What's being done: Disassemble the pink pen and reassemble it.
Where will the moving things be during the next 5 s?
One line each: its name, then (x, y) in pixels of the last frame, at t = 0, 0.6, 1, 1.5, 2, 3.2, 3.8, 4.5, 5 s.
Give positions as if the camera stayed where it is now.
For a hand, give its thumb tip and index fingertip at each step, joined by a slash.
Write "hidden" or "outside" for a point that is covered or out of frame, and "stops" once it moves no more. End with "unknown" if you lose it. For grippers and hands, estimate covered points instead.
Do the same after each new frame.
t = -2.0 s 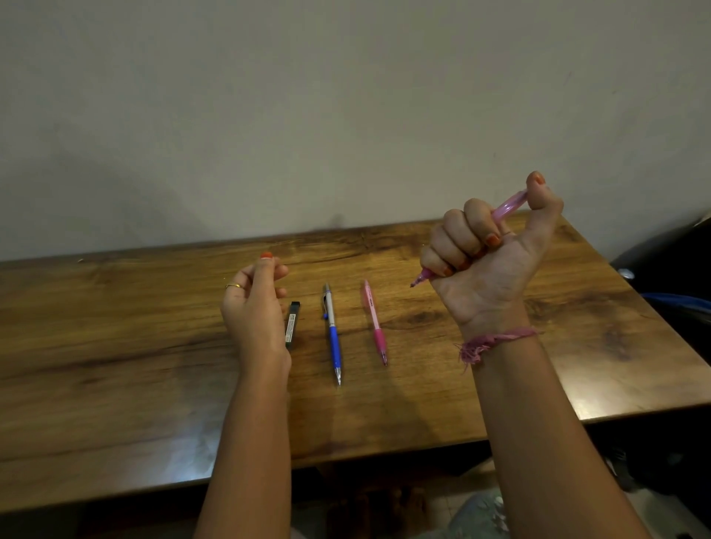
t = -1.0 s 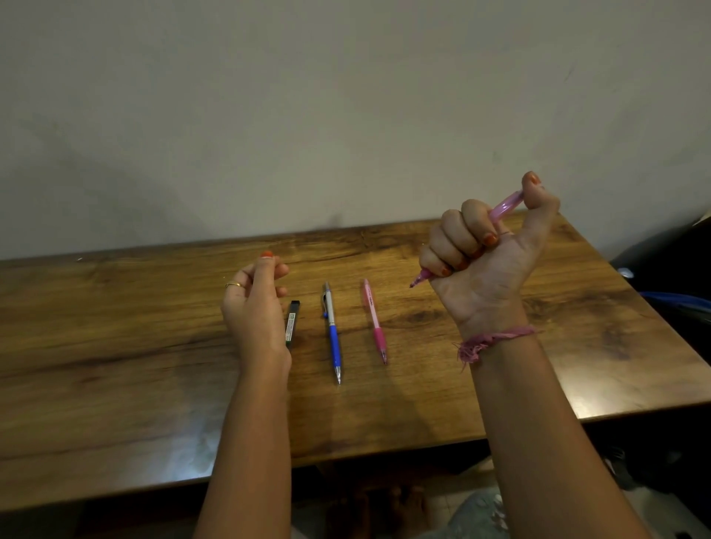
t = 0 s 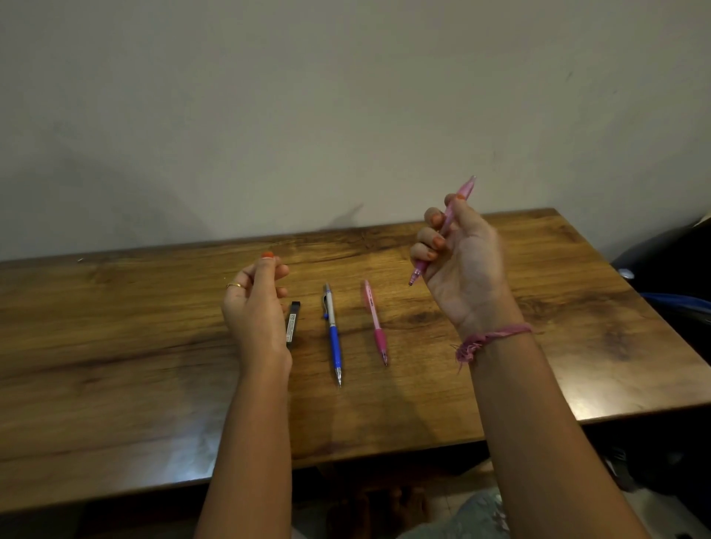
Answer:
pink mechanical pencil: (443, 230) (422, 268) (430, 312) hidden hidden hidden hidden hidden hidden
pink mechanical pencil: (375, 321) (375, 321) (375, 321) (375, 321) (369, 274) (388, 286) (381, 289) (369, 289) (378, 297)
small translucent pink pencil cap: (367, 283) (367, 283) (367, 283) (367, 283) (373, 220) (391, 226) (394, 225) (390, 282) hidden
tiny pencil eraser plug: hidden hidden hidden hidden hidden hidden hidden (366, 234) (382, 242)
left hand: (266, 257)/(274, 260) (265, 255)/(273, 258) (266, 256)/(273, 257) (273, 254)/(281, 256) (360, 285)/(363, 276) (390, 302)/(385, 294) (386, 307)/(382, 297) (376, 304)/(368, 294) (384, 312)/(380, 302)
right hand: (450, 200)/(441, 203) (410, 245)/(417, 242) (415, 281)/(428, 291) (372, 283)/(387, 292) (367, 259)/(367, 253) (388, 226)/(375, 228) (395, 220)/(375, 211) (393, 272)/(391, 269) (385, 241)/(370, 241)

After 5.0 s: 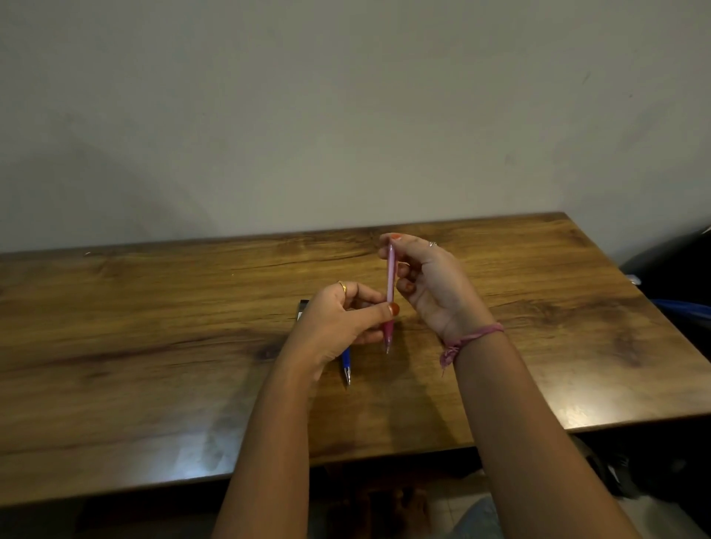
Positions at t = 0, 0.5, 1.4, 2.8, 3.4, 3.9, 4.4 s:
pink mechanical pencil: (390, 297) (392, 304) (391, 324) (389, 348) stops
pencil lead case with white label: (301, 311) (301, 311) (301, 311) (319, 285) (294, 259) (311, 266) (315, 270)
small black lead case cap: (303, 302) (303, 302) (303, 302) (336, 267) (316, 310) (311, 336) (311, 336)
tiny pencil eraser plug: (392, 242) (405, 265) (408, 297) stops
left hand: (393, 312)/(389, 302) (397, 316)/(390, 309) (403, 325)/(394, 327) (331, 286)/(326, 271) (300, 263)/(289, 251) (317, 268)/(314, 251) (321, 268)/(325, 253)
right hand: (395, 241)/(380, 241) (405, 261)/(403, 263) (418, 268)/(414, 270) (341, 258)/(339, 254) (311, 305)/(312, 299) (333, 271)/(324, 272) (343, 276)/(331, 270)

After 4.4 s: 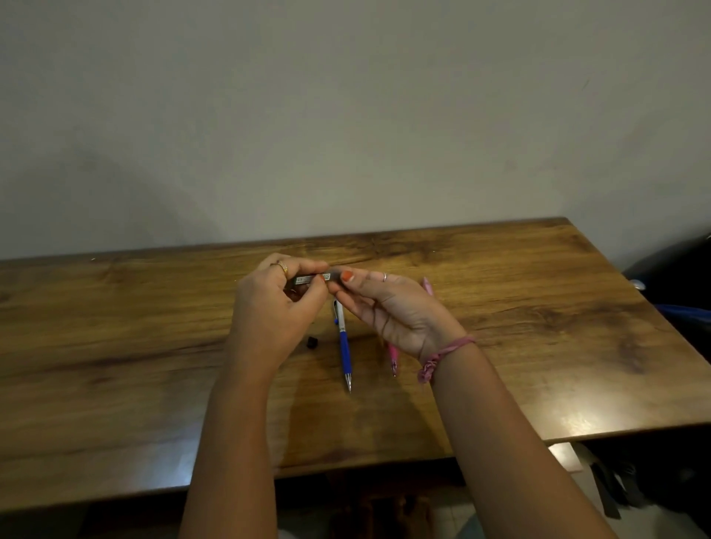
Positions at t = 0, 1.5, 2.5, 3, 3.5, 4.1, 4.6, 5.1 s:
pink mechanical pencil: (393, 353) (393, 353) (393, 353) (393, 353) (393, 353) (393, 353) (385, 316) (383, 274)
pencil lead case with white label: (314, 279) (322, 284) (325, 288) (316, 311) (296, 329) (292, 330) stops
thin pencil lead: hidden (354, 260) (354, 268) (376, 237) (380, 247) (395, 241) (409, 236) (406, 220)
left hand: (322, 274)/(325, 260) (343, 268)/(347, 268) (350, 277)/(352, 270) (330, 273)/(329, 265) (304, 299)/(293, 298) (315, 287)/(300, 287) (399, 322)/(384, 314) (396, 278)/(385, 263)
right hand: (343, 283)/(332, 276) (367, 249)/(373, 229) (358, 259)/(365, 236) (382, 224)/(391, 200) (382, 233)/(398, 233) (401, 223)/(419, 217) (411, 220)/(421, 214) (429, 199)/(429, 179)

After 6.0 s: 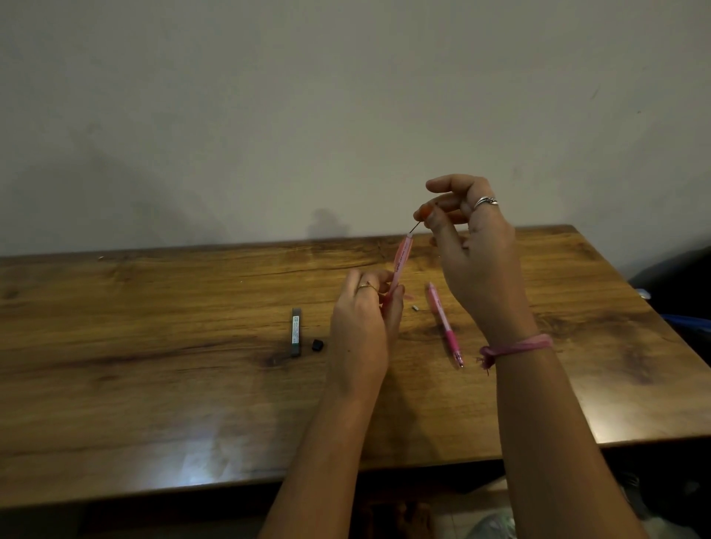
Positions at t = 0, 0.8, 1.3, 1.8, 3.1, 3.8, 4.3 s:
pink mechanical pencil: (396, 280) (381, 279) (392, 324) (399, 352) (399, 352) (399, 352) (394, 329)
pencil lead case with white label: (295, 332) (295, 332) (295, 332) (295, 332) (320, 294) (319, 299) (301, 325)
small black lead case cap: (318, 346) (318, 346) (318, 346) (318, 346) (341, 275) (337, 287) (303, 319)
left hand: (402, 284)/(392, 270) (388, 287)/(380, 271) (275, 260)/(278, 254) (264, 263)/(267, 257) (332, 295)/(331, 277) (331, 297)/(330, 279) (316, 325)/(303, 318)
right hand: (432, 207)/(433, 182) (379, 281)/(381, 273) (385, 310)/(392, 319) (366, 295)/(373, 302) (346, 275)/(343, 263) (345, 287)/(335, 271) (396, 317)/(404, 322)

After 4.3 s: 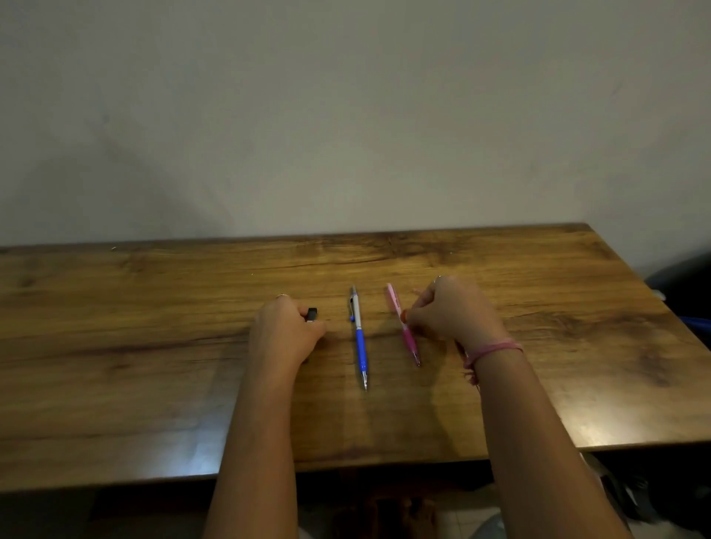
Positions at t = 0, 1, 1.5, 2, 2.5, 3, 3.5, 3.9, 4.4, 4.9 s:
pink mechanical pencil: (404, 325) (385, 276) (396, 278) (406, 285) (407, 289) (406, 289) (396, 289) stops
small translucent pink pencil cap: hidden (417, 292) (417, 292) (417, 292) (417, 292) (417, 292) (417, 292) (416, 286) (418, 226) (413, 229)
tiny pencil eraser plug: hidden (426, 305) (424, 303) (424, 230) (428, 236) (428, 245) (408, 233) (410, 232) (416, 236) hidden
left hand: (325, 320)/(312, 312) (387, 268)/(386, 265) (397, 275)/(398, 267) (407, 282)/(410, 274) (412, 288)/(416, 278) (408, 292)/(416, 285) (400, 282)/(401, 274) stops
right hand: (405, 313)/(413, 318) (441, 273)/(434, 272) (420, 290)/(422, 297) (434, 230)/(420, 228) (436, 236)/(428, 234) (435, 245)/(422, 248) (422, 269)/(413, 262) (419, 278)/(411, 270) (423, 232)/(415, 211) (420, 237)/(412, 216)

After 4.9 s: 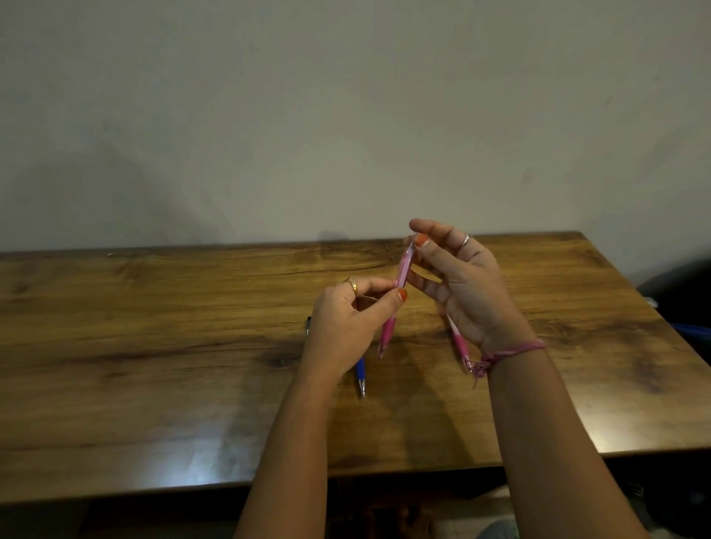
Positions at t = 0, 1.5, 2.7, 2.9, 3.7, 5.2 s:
pink mechanical pencil: (398, 298) (396, 302) (407, 302) (406, 294) (414, 258) (466, 263)
small translucent pink pencil cap: (413, 239) (419, 245) (421, 244) (420, 237) (437, 204) (508, 217)
left hand: (400, 293)/(404, 283) (405, 296)/(405, 289) (408, 291)/(412, 283) (407, 286)/(411, 279) (404, 292)/(398, 279) (266, 257)/(265, 261)
right hand: (419, 246)/(411, 225) (424, 250)/(418, 238) (424, 243)/(413, 235) (417, 251)/(407, 231) (414, 233)/(393, 238) (513, 209)/(484, 266)

